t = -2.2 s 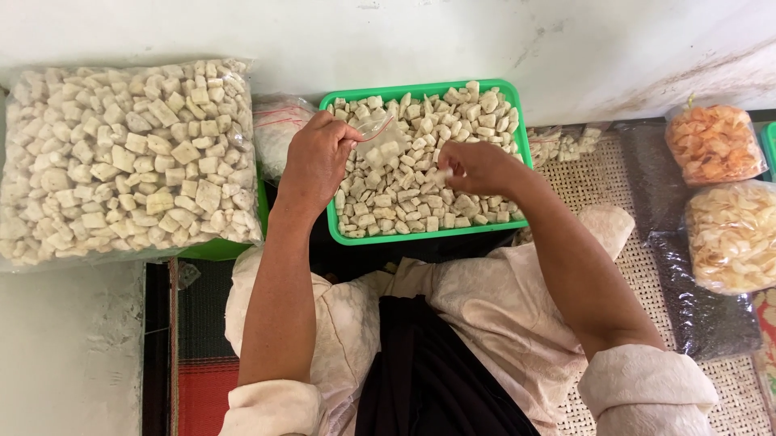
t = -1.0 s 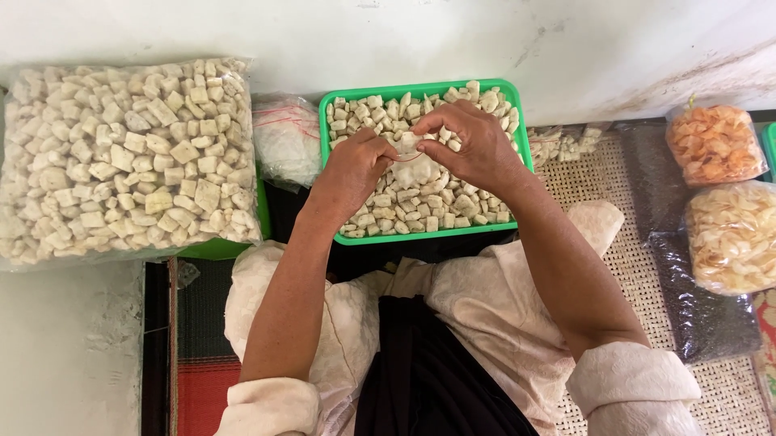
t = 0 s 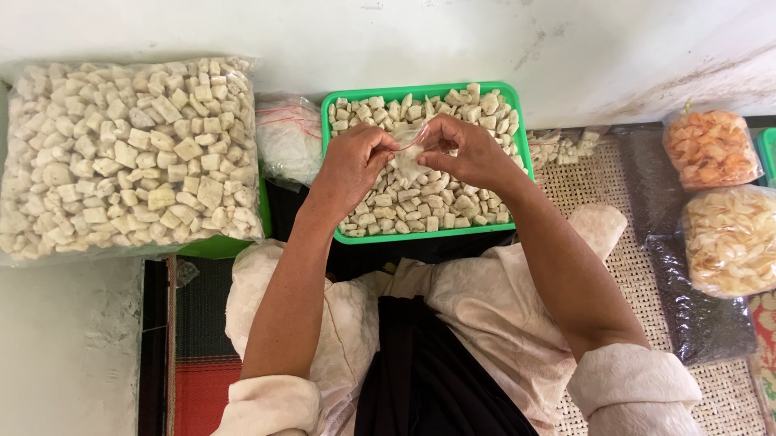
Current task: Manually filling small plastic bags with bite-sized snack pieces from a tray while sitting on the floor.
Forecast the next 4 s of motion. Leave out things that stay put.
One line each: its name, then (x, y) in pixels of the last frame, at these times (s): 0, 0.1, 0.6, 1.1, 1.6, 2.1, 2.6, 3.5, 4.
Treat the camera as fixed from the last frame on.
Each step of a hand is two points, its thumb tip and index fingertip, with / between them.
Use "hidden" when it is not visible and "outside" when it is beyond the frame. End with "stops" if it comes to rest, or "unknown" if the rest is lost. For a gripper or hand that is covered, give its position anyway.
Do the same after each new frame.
small clear zip bag: (410, 153) (409, 153) (406, 139) (400, 148) (399, 150) (407, 141) (404, 142) (410, 146) (364, 124)
left hand: (392, 157)/(396, 152) (392, 155)/(396, 151) (405, 164)/(393, 119) (401, 160)/(401, 133) (403, 158)/(398, 130) (392, 146)/(385, 111) (387, 139)/(386, 108) (392, 159)/(397, 134) (351, 146)/(351, 119)
right hand: (418, 164)/(424, 146) (419, 162)/(426, 149) (416, 150)/(425, 138) (414, 154)/(418, 142) (419, 149)/(414, 142) (424, 143)/(424, 137) (424, 142)/(421, 137) (425, 142)/(421, 135) (407, 195)/(407, 183)

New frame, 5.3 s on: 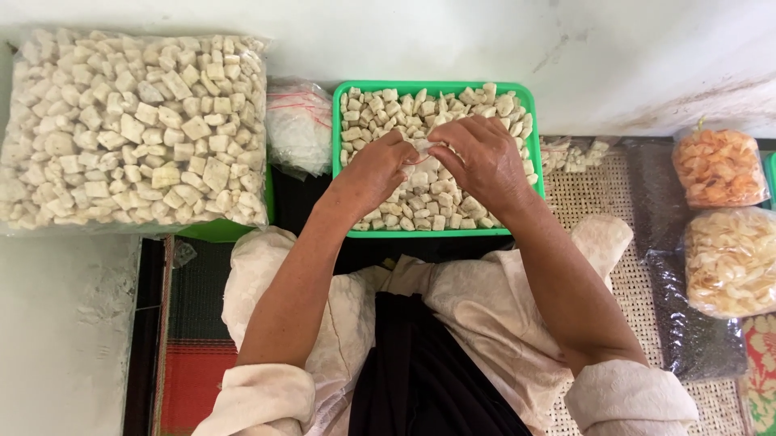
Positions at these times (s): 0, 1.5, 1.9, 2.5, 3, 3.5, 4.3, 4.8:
right hand: (428, 146)/(431, 137) (412, 159)/(429, 159) (422, 157)/(429, 155) (429, 162)/(439, 159) (430, 166)/(432, 159) (428, 163)/(434, 168) (429, 159)/(434, 163) (436, 166)/(436, 161)

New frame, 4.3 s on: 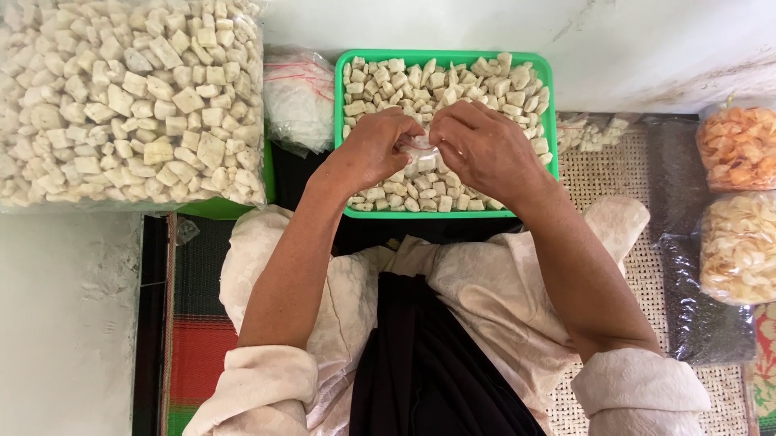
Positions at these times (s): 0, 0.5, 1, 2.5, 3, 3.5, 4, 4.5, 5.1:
left hand: (407, 160)/(417, 136) (405, 160)/(420, 138) (407, 159)/(421, 135) (405, 141)/(411, 139) (407, 149)/(411, 118) (399, 153)/(414, 94) (402, 159)/(418, 98) (403, 159)/(421, 109) (408, 157)/(427, 111)
right hand: (438, 137)/(443, 141) (445, 144)/(446, 138) (442, 143)/(441, 136) (440, 148)/(413, 134) (443, 146)/(417, 128) (436, 148)/(414, 127) (437, 145)/(420, 134) (432, 141)/(431, 139) (433, 146)/(436, 144)

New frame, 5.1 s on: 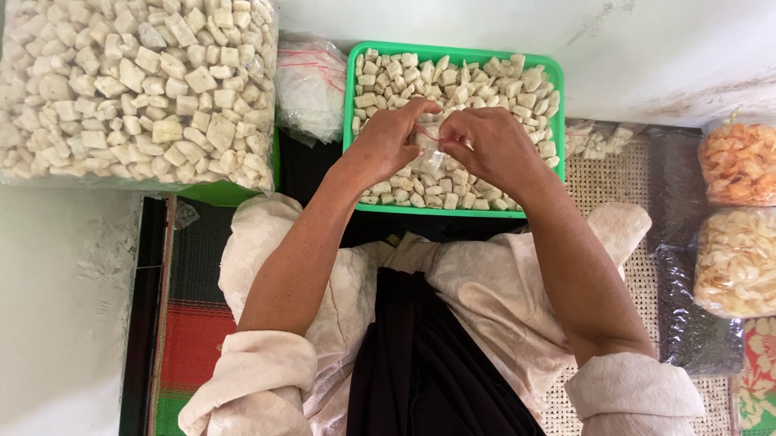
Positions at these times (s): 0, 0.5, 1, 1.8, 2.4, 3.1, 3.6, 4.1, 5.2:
small clear zip bag: (428, 147) (435, 142) (413, 118) (401, 99) (393, 89) (395, 78) (391, 85) (395, 94) (357, 68)
left hand: (417, 155)/(439, 110) (427, 135)/(437, 118) (396, 105)/(399, 107) (376, 90)/(381, 86) (362, 79)/(373, 76) (365, 73)/(375, 67) (358, 74)/(370, 72) (368, 87)/(377, 82) (323, 61)/(332, 56)
right hand: (444, 145)/(447, 143) (452, 133)/(455, 133) (462, 133)/(455, 129) (498, 125)/(489, 125) (477, 119)/(467, 122) (455, 62)/(442, 58) (448, 78)/(445, 69) (462, 43)/(455, 16) (412, 74)/(403, 72)

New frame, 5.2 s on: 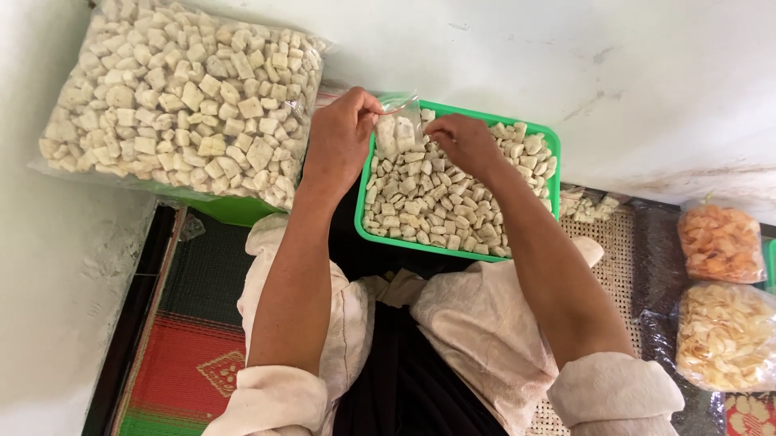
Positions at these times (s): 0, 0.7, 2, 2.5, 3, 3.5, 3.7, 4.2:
small clear zip bag: (399, 126) (403, 130) (410, 140) (417, 147) (417, 149) (420, 154) stops
tapered beige snack piece: hidden hidden (465, 110) (454, 119) (463, 116) (440, 116) (435, 125) (435, 132)
left hand: (371, 116)/(380, 114) (378, 119)/(387, 115) (387, 131)/(392, 130) (394, 140)/(402, 136) (396, 140)/(403, 138) (398, 143)/(405, 141) (400, 143)/(408, 141) (404, 143)/(410, 146)
right hand: (436, 136)/(429, 132) (427, 172)/(424, 164) (476, 111)/(470, 98) (459, 122)/(455, 112) (472, 97)/(474, 100) (438, 129)/(449, 110) (435, 136)/(443, 118) (436, 137)/(432, 131)

